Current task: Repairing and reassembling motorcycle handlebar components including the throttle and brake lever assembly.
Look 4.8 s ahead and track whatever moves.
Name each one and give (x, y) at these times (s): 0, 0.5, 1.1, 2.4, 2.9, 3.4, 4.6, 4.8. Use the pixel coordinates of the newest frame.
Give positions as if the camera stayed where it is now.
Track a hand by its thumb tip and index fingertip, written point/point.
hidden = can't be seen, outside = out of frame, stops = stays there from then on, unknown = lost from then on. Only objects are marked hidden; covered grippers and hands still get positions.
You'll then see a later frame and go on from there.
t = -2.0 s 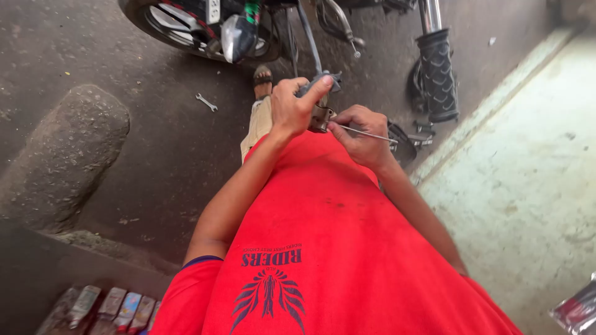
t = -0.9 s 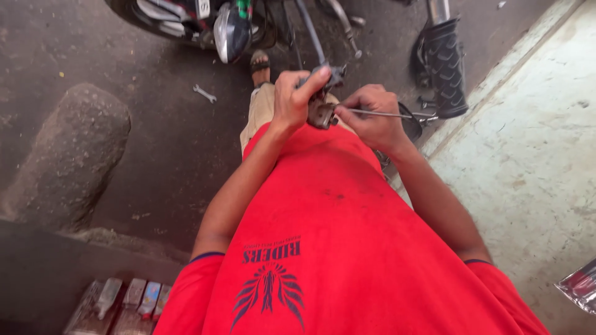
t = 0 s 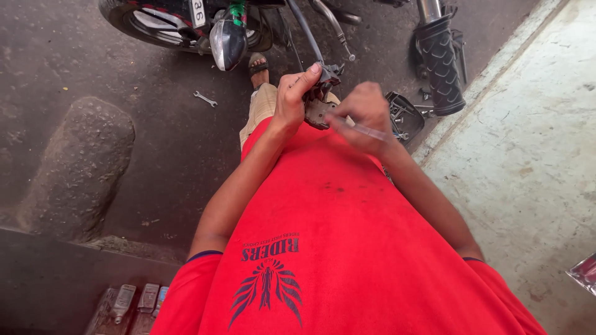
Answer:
black handlebar switch housing: (321, 94) (321, 94) (322, 96) (332, 105) (324, 108) (326, 105) (322, 104) (322, 103)
thin metal scraper tool: (362, 129) (352, 132) (355, 138) (368, 141) (375, 135) stops
left hand: (312, 65)/(326, 88) (309, 64)/(326, 89) (307, 67)/(327, 89) (335, 88)/(327, 100) (345, 90)/(312, 112) (335, 84)/(314, 110) (311, 76)/(321, 103) (311, 77)/(321, 102)
right hand: (328, 117)/(336, 118) (325, 123)/(334, 122) (325, 128)/(336, 127) (338, 137)/(348, 134) (343, 133)/(347, 130) (347, 134)/(354, 132) stops

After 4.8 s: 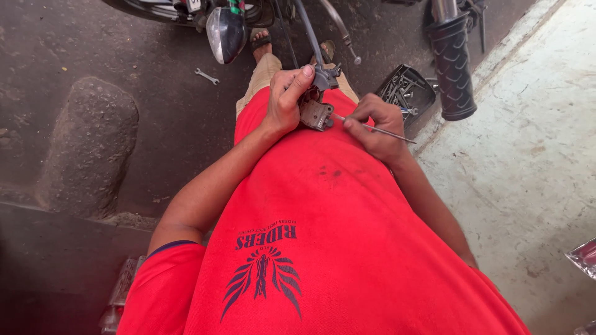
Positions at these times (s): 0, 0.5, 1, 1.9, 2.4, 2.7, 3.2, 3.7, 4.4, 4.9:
thin metal scraper tool: (375, 129) (372, 132) (373, 131) (384, 125) (376, 126) (374, 131) (371, 130) (376, 133) (377, 145) (366, 123)
left hand: (304, 68)/(317, 93) (300, 65)/(317, 90) (308, 66)/(317, 92) (342, 80)/(307, 105) (339, 76)/(315, 101) (337, 77)/(319, 97) (335, 77)/(317, 95) (336, 78)/(314, 94) (333, 79)/(316, 92) (299, 57)/(319, 84)
right hand: (346, 124)/(352, 124) (345, 129)/(351, 128) (344, 124)/(351, 123) (344, 121)/(351, 120) (340, 128)/(349, 125) (337, 123)/(347, 123) (337, 127)/(347, 126) (339, 132)/(351, 131) (340, 136)/(355, 137) (330, 113)/(339, 112)

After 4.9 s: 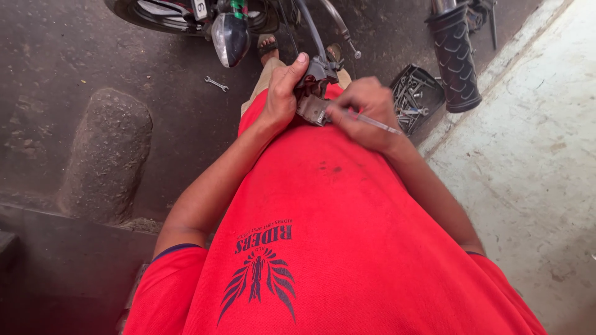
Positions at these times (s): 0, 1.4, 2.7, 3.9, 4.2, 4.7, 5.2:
black handlebar switch housing: (316, 90) (315, 76) (311, 80) (315, 91) (336, 75) (342, 72) (326, 38)
thin metal scraper tool: (367, 120) (409, 117) (373, 125) (365, 126) (392, 116) (397, 73) (403, 24)
left hand: (299, 55)/(320, 82) (283, 38)/(317, 42) (274, 41)/(312, 70) (323, 77)/(313, 80) (327, 88)/(331, 70) (344, 98)/(330, 61) (333, 66)/(309, 32)
right hand: (330, 111)/(339, 110) (382, 98)/(386, 102) (354, 105)/(360, 102) (338, 117)/(341, 116) (379, 87)/(361, 79) (372, 68)/(362, 60) (369, 23)/(359, 5)

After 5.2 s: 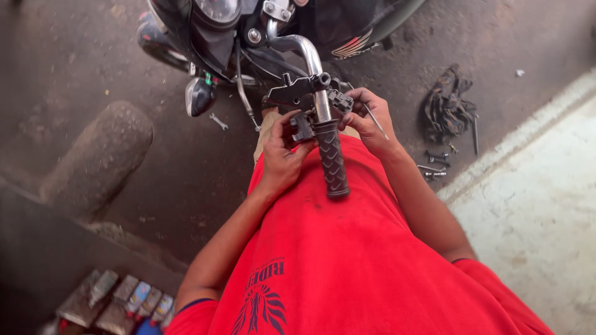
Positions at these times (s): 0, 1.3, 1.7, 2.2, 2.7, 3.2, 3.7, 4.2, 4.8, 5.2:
black handlebar switch housing: (314, 117) (322, 132) (309, 138) stops
thin metal scraper tool: (374, 120) (383, 63) (381, 65) (373, 66) (366, 64) (376, 78) (372, 80) (360, 76) (369, 72) (369, 77)
left hand: (316, 140)/(301, 111) (314, 138)/(304, 127) (279, 100)/(272, 90) (281, 92)/(271, 73) (282, 96)/(278, 80) (278, 98)/(275, 84) (281, 98)/(277, 85) (277, 102)/(276, 89) (277, 102)/(276, 89) (272, 102)/(275, 89)
right hand: (348, 115)/(343, 99) (352, 51)/(333, 70) (342, 64)/(326, 72) (338, 64)/(317, 75) (330, 66)/(321, 84) (337, 67)/(318, 81) (337, 66)/(319, 81) (336, 68)/(318, 81) (333, 69)/(315, 81) (336, 65)/(317, 76)

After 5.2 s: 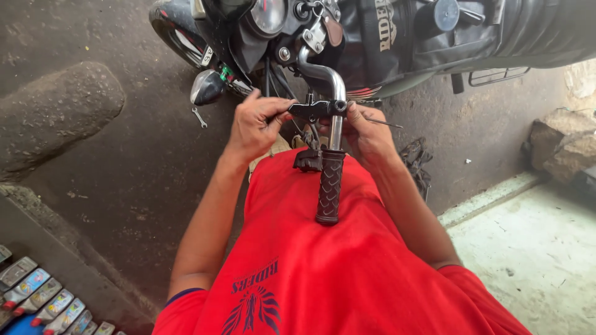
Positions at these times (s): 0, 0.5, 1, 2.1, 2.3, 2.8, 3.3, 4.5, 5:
black handlebar switch housing: (307, 161) (307, 161) (307, 161) (313, 157) (317, 160) (330, 142) (323, 142) (319, 137) (320, 138)
thin metal scraper tool: (382, 122) (382, 124) (378, 119) (386, 130) (385, 132) (388, 145) (384, 148) hidden hidden
left hand: (286, 115)/(294, 104) (286, 114)/(292, 101) (292, 116)/(296, 102) (318, 154)/(322, 147) (317, 152)/(323, 144) (317, 123)/(336, 130) (332, 160)/(328, 137) (310, 154)/(306, 126) (315, 158)/(308, 122)
right hand: (357, 103)/(335, 106) (354, 102)/(331, 105) (360, 105)/(336, 110) (370, 122)/(354, 122) (361, 127)/(352, 123) (373, 140)/(353, 117) (357, 122)/(351, 111) (355, 108)/(343, 107) (357, 123)/(346, 112)

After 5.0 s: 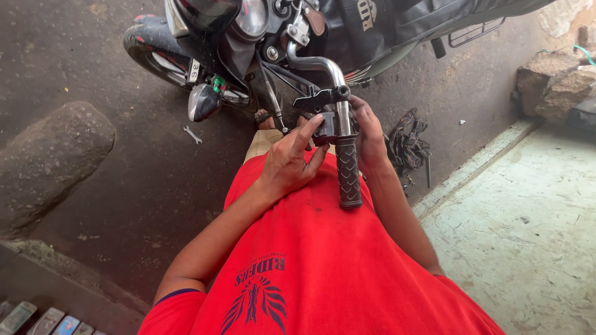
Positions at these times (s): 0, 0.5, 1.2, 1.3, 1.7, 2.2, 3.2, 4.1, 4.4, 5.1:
black handlebar switch housing: (325, 128) (327, 124) (336, 118) (338, 117) (324, 124) (321, 118) (326, 117) (340, 120) (345, 122) (355, 117)
thin metal scraper tool: hidden (369, 134) (377, 100) (380, 102) (384, 115) (388, 133) (366, 142) (368, 142) (369, 139) (363, 145)
left hand: (325, 148)/(314, 112) (333, 147)/(314, 108) (329, 135)/(328, 106) (331, 133)/(318, 107) (326, 141)/(309, 112) (327, 136)/(306, 106) (323, 141)/(311, 107) (322, 144)/(335, 104) (321, 143)/(345, 110) (334, 134)/(363, 103)
right hand: (359, 106)/(345, 98) (348, 121)/(345, 100) (349, 108)/(344, 74) (353, 110)/(344, 74) (368, 125)/(376, 88) (361, 121)/(357, 102) (347, 120)/(342, 114) (353, 118)/(346, 112) (354, 117)/(346, 111) (352, 119)/(327, 117)

